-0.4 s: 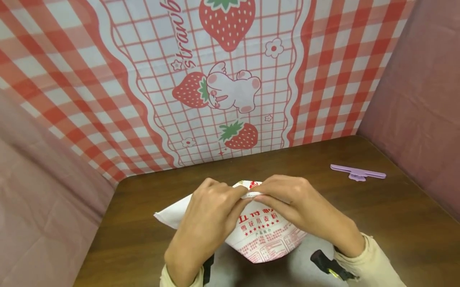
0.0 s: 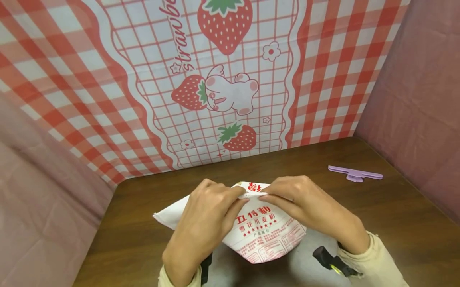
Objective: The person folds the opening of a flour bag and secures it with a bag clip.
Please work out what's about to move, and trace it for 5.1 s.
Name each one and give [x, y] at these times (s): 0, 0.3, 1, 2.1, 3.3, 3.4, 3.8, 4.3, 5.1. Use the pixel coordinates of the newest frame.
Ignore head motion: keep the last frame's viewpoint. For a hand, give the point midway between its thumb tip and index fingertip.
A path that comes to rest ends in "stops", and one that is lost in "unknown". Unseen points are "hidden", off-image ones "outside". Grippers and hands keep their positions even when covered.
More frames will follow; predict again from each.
right hand: [267, 201] [274, 202] [279, 201] [288, 201] [305, 198] [306, 199] [307, 200] [311, 196] [340, 165]

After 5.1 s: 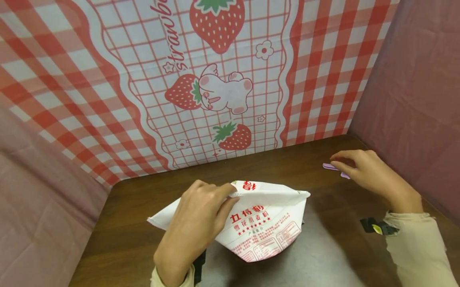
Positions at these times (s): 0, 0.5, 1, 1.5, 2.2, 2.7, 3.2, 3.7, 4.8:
purple bag clip: [338, 169] [338, 169] [341, 170] [340, 171] [341, 180] [341, 177] [339, 172] [336, 168] [336, 162]
right hand: [333, 163] [341, 168] [344, 174] [346, 171] [343, 172] [343, 171] [340, 166] [337, 164] [335, 166]

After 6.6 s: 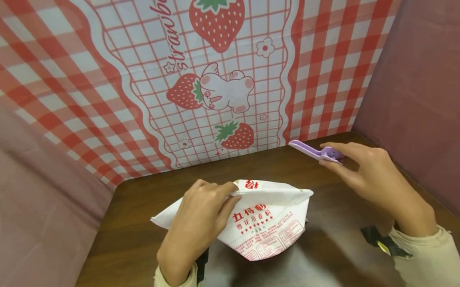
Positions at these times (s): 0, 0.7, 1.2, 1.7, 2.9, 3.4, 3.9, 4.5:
purple bag clip: [321, 155] [303, 168] [291, 167] [280, 175] [276, 185] stops
right hand: [326, 160] [311, 175] [303, 172] [291, 180] [283, 186] [281, 190] [278, 185] [283, 191]

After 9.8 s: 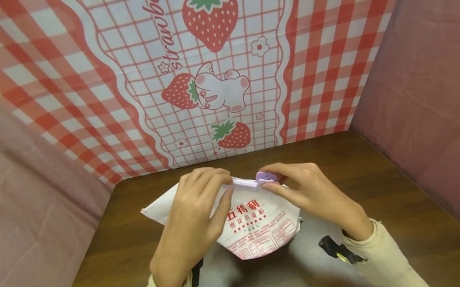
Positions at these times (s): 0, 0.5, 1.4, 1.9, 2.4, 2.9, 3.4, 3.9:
white flour bag with red print: [243, 217] [251, 215] [236, 215] [238, 215] [239, 215] [238, 211] [236, 206] [234, 203]
purple bag clip: [261, 181] [250, 181] [249, 177] stops
left hand: [236, 186] [252, 209] [207, 251] [239, 241] [245, 241] [242, 238] [242, 233] [243, 230]
right hand: [266, 181] [267, 173] [299, 221] [289, 218] [287, 227] [285, 225] [285, 223] [284, 219]

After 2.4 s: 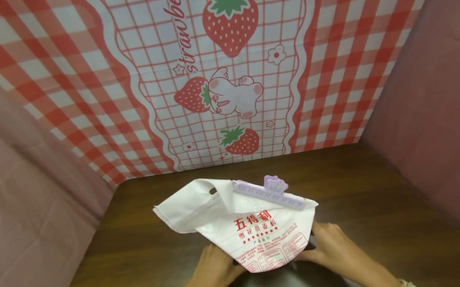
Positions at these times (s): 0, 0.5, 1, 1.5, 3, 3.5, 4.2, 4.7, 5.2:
white flour bag with red print: [249, 224] [248, 221] [246, 215] [244, 212] [240, 194] [239, 188] [238, 181] [237, 175] [237, 168]
left hand: [253, 252] [250, 248] [251, 243] [251, 240] [246, 223] [244, 216] [242, 209] [240, 203] [240, 193]
right hand: [297, 240] [296, 237] [296, 235] [294, 230] [286, 212] [283, 206] [281, 199] [279, 193] [277, 185]

